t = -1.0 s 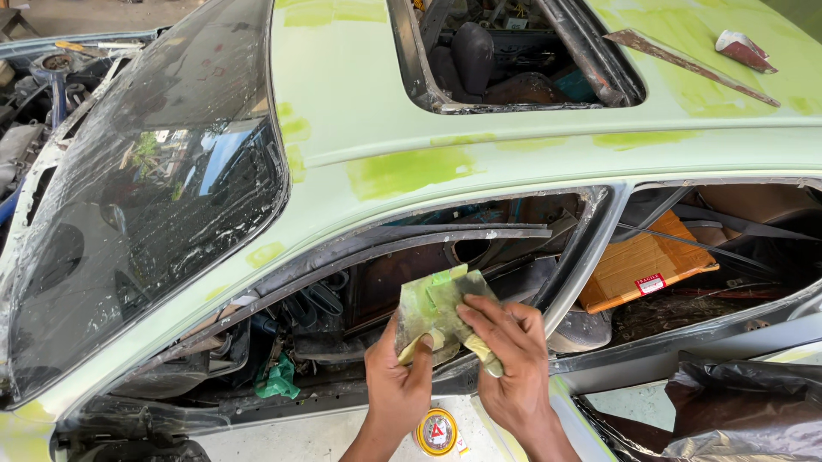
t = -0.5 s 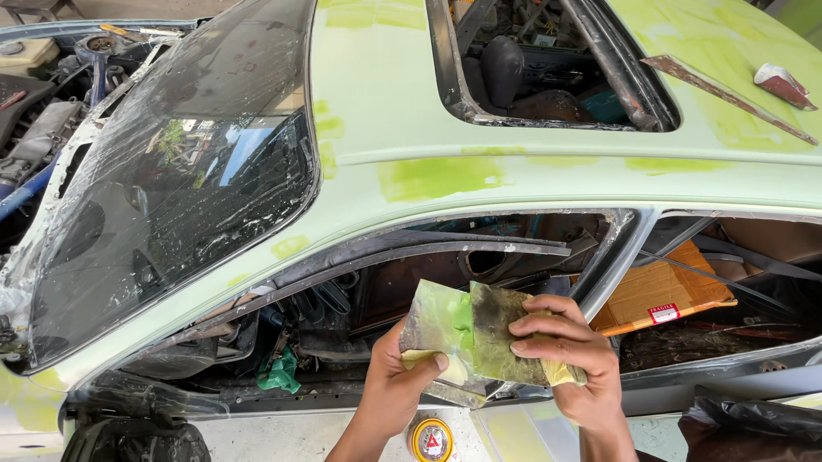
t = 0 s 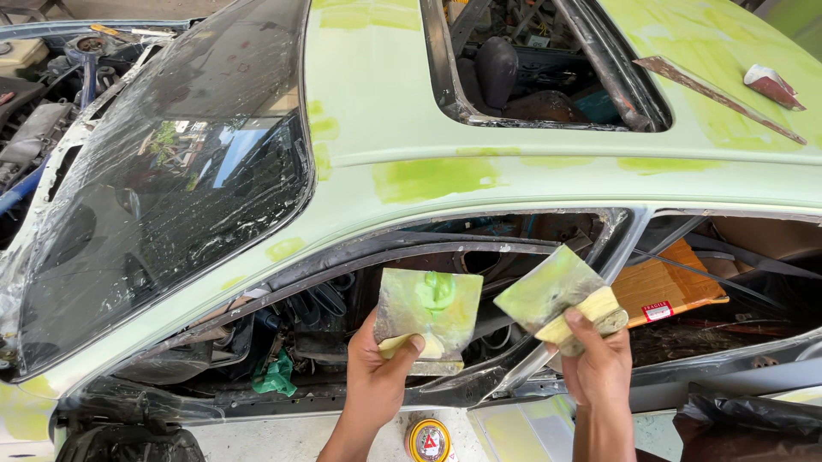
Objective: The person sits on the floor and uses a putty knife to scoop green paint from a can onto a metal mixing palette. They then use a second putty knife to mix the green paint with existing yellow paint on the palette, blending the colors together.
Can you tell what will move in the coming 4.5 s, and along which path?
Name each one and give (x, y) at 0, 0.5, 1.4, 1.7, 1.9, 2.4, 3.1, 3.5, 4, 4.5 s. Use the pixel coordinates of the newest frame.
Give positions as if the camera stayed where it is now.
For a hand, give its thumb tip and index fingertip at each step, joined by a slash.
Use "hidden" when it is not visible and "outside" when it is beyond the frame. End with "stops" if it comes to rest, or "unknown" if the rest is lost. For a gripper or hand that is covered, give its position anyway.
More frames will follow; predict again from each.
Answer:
wide metal putty knife used as a palette, with green paint blob: (426, 318) (461, 328) (438, 317) (479, 333) (467, 348) (449, 370) (403, 341) (450, 358) (421, 271) (465, 260)
metal putty knife with pale yellow taped grip: (559, 300) (509, 314) (560, 313) (518, 320) (528, 328) (500, 319) (517, 337) (534, 288) (528, 259) (515, 247)
left hand: (423, 336)/(420, 302) (454, 357)/(455, 304) (435, 337)/(426, 305) (475, 360)/(473, 312) (466, 367)/(468, 329) (438, 388)/(439, 357) (393, 362)/(394, 332) (433, 370)/(447, 342) (412, 296)/(398, 248) (457, 287)/(453, 239)
right hand: (562, 315)/(566, 306) (503, 318)/(506, 318) (565, 321)/(565, 308) (513, 322)/(541, 342) (534, 339)/(530, 331) (528, 330)/(501, 332) (522, 324)/(527, 318) (542, 276)/(551, 283) (537, 270)/(528, 261) (508, 249)/(517, 253)

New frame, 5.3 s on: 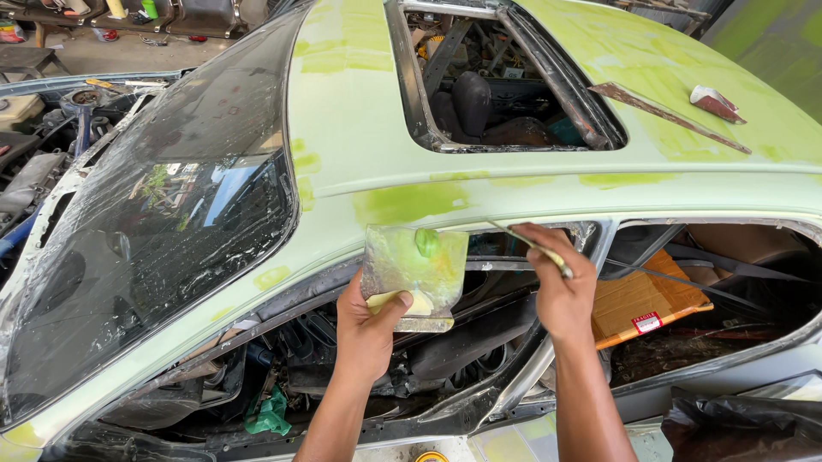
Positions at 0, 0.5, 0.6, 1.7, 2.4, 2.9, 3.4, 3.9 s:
wide metal putty knife used as a palette, with green paint blob: (414, 275) (407, 268) (412, 271) (421, 315) (432, 301) (423, 315) (418, 294) (422, 292)
metal putty knife with pale yellow taped grip: (529, 244) (455, 275) (461, 266) (481, 276) (486, 286) (483, 296) (467, 290) (462, 295)
left hand: (411, 293)/(400, 258) (410, 290)/(411, 259) (409, 290)/(411, 259) (414, 334)/(409, 293) (430, 330)/(427, 282) (426, 337)/(420, 295) (418, 313)/(418, 281) (421, 319)/(425, 287)
right hand: (527, 252)/(512, 233) (485, 301)/(451, 264) (486, 295)/(456, 262) (521, 304)/(482, 284) (482, 286)/(490, 295) (524, 324)/(486, 308) (490, 317)/(472, 284) (484, 324)/(464, 289)

